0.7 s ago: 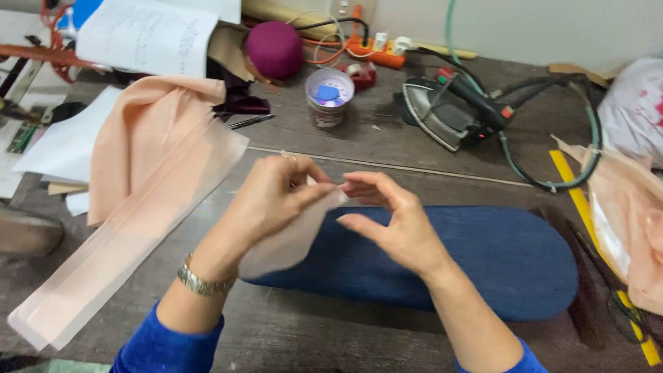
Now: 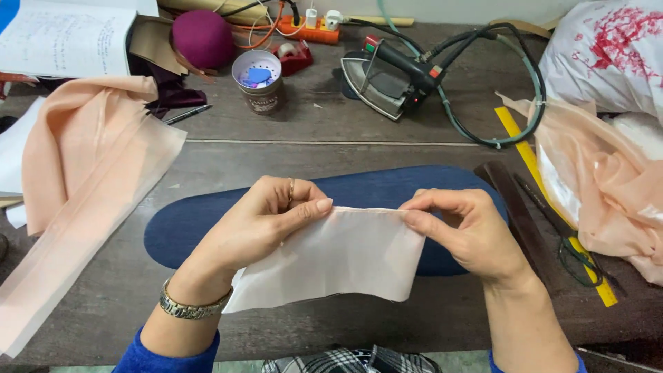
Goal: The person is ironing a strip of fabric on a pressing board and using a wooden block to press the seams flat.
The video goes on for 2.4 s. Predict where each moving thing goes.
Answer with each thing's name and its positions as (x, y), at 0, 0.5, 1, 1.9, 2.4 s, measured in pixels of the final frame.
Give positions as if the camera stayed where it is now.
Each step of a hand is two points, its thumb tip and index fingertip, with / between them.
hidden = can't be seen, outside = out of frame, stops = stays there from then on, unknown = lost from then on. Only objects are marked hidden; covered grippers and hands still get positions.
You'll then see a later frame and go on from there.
small sheer pale pink fabric strip: (337, 257) (383, 278) (391, 268) (422, 225) (406, 225)
left hand: (327, 205)/(329, 225) (355, 220)/(346, 248) (364, 231)/(364, 247) (358, 228)/(362, 231) (363, 213)/(353, 153)
right hand: (402, 215)/(396, 220) (444, 228)/(442, 240) (453, 226)/(451, 229) (486, 221)/(483, 220) (473, 183)/(464, 169)

